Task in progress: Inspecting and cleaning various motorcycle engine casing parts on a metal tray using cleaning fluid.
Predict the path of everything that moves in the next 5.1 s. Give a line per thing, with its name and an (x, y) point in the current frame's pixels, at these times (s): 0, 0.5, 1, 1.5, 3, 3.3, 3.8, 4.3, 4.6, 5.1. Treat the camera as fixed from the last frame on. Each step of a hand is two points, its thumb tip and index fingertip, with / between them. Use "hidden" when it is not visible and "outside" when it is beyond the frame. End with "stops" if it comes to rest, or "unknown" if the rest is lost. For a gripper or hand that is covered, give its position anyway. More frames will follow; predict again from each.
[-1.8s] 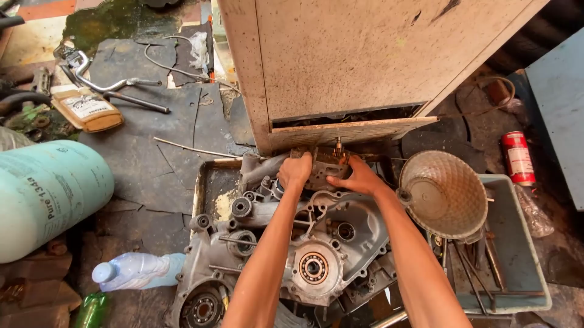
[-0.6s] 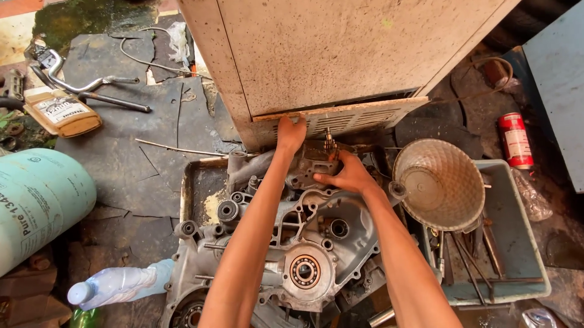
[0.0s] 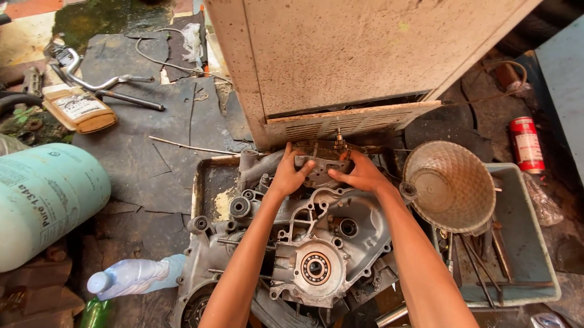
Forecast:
silver crankcase half with ball bearing and two long studs: (327, 238) (327, 238) (329, 241) (328, 241) (331, 258) (334, 258) (387, 251) (559, 288) outside (545, 297)
left hand: (312, 160)/(305, 154) (309, 188)/(288, 178) (309, 294)/(289, 291) (310, 288)/(300, 292) (299, 308)/(269, 318) (302, 322)/(269, 326) (321, 314)/(293, 285) outside/(418, 282) outside/(502, 297) (516, 293)/(469, 260)
right hand: (327, 173)/(340, 165) (324, 188)/(352, 162) (352, 204)/(361, 185) (356, 197)/(363, 197) (388, 216)/(392, 218) (411, 226)/(415, 222) (536, 223)/(543, 230) outside outside outside

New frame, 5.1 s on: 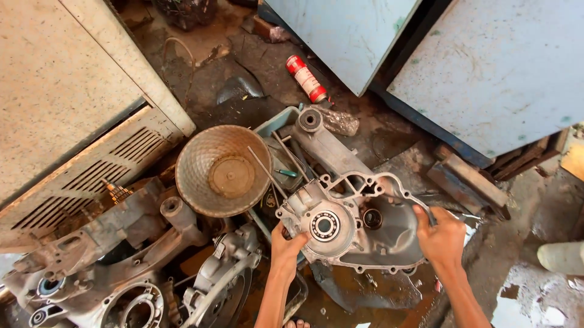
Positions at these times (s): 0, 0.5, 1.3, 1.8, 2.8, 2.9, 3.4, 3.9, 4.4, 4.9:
silver crankcase half with ball bearing and two long studs: (348, 210) (342, 192) (337, 200) (333, 206) (332, 203) (332, 203) (327, 216) (325, 213) (320, 202) (320, 202)
round woven-pattern plastic basket: (224, 171) (224, 171) (224, 171) (224, 171) (242, 180) (236, 180) (217, 157) (237, 140) (417, 180) (429, 290)
left hand: (308, 232)/(281, 221) (302, 209)/(288, 208) (294, 204)/(287, 220) (273, 209)/(265, 225) (247, 209)/(254, 209) (241, 209)/(241, 208) (275, 212)/(252, 213) (287, 226)/(263, 217) (369, 228)/(357, 197) (393, 295)/(384, 287)
right hand: (417, 208)/(429, 228) (398, 181)/(409, 188) (382, 185)/(396, 189) (374, 194)/(390, 196) (224, 139)/(221, 144) (220, 137)/(221, 142) (220, 128)/(203, 122) (285, 123)/(268, 101) (456, 221)/(448, 224) outside

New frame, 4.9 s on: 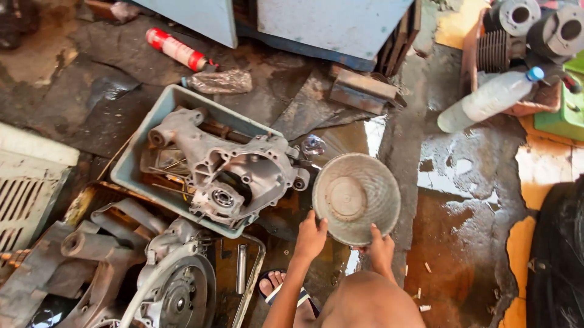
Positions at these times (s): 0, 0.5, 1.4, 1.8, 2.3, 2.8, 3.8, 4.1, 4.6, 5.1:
round woven-pattern plastic basket: (356, 199) (330, 189) (313, 189) stops
engine casing with kick-start lever: (173, 278) (173, 278) (173, 278) (171, 316) (180, 301) outside stops
crankcase half with blue seal and round opening: (96, 296) (96, 296) (96, 296) (96, 296) (96, 296) (96, 296) (96, 296) (96, 296) (96, 296) (104, 312)
grimy engine casing with protruding gear shaft: (32, 278) (32, 278) (32, 278) (32, 278) (32, 278) (32, 278) (14, 316) (6, 322) (0, 326) (0, 326)
left hand: (324, 218)/(318, 215) (299, 212)/(293, 204) outside outside outside outside outside outside outside outside
right hand: (373, 226)/(370, 231) (343, 210)/(342, 212) (233, 213)/(222, 190) outside (149, 255)/(139, 284) outside (26, 322)/outside (29, 319)/outside outside outside/(129, 320)

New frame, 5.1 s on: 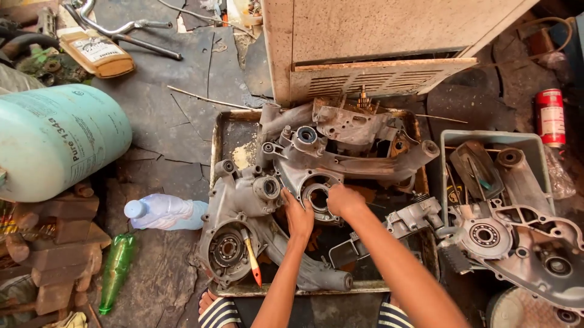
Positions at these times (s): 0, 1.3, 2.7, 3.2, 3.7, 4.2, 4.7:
engine casing with kick-start lever: (397, 228) (397, 228) (397, 228) (397, 228) (397, 228) (381, 240) (385, 235)
crankcase half with blue seal and round opening: (321, 169) (322, 171) (319, 170) (317, 174) (322, 172) (335, 172) (335, 172)
left hand: (306, 202)/(285, 190) (305, 202)/(296, 201) (299, 198)/(293, 199) (293, 204)/(290, 202) (302, 198)/(288, 201) (353, 243)/(336, 242) (341, 242)/(326, 251)
right hand: (331, 201)/(338, 196) (341, 191)/(343, 191) (361, 177)/(362, 162) (362, 182)/(365, 164) (362, 184)/(364, 161) (373, 241)/(381, 237) (411, 202)/(422, 214)

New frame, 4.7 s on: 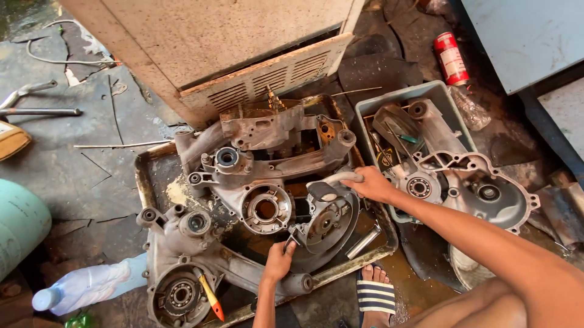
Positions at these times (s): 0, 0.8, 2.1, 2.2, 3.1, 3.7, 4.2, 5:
engine casing with kick-start lever: (328, 221) (328, 213) (335, 208) (336, 207) (385, 169) (424, 143) (571, 72) (495, 89)
left hand: (296, 241)/(284, 254) (289, 228)/(288, 245) (291, 224)/(293, 247) (290, 225)/(293, 246) (273, 209)/(280, 197) (315, 141)/(309, 122) (465, 43)/(452, 25) (426, 98)/(421, 75)
right hand: (342, 183)/(355, 191) (351, 171)/(361, 188) (367, 149)/(377, 172) (368, 150)/(380, 172) (427, 192)/(440, 212) (531, 132)/(521, 165) outside outside/(551, 124)

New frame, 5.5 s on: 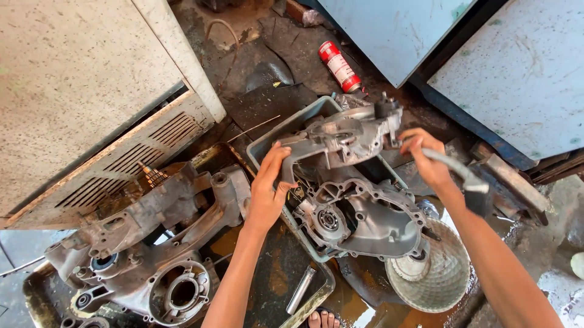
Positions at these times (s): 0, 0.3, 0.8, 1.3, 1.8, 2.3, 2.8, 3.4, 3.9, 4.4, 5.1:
engine casing with kick-start lever: (342, 138) (346, 157) (345, 159) (348, 157) (335, 147) stops
left hand: (295, 180)/(291, 149) (309, 200)/(307, 177) (321, 191)/(320, 167) (324, 186)/(327, 158) (328, 218)/(310, 172) (234, 326)/(233, 296) outside outside outside outside outside
right hand: (412, 137)/(398, 153) (400, 169)/(399, 168) (402, 182)/(394, 182) (404, 176)/(394, 171) (416, 132)/(404, 127) (233, 259)/(223, 224) outside outside outside/(205, 325) (230, 303)/(208, 312) (205, 326)/(225, 317)

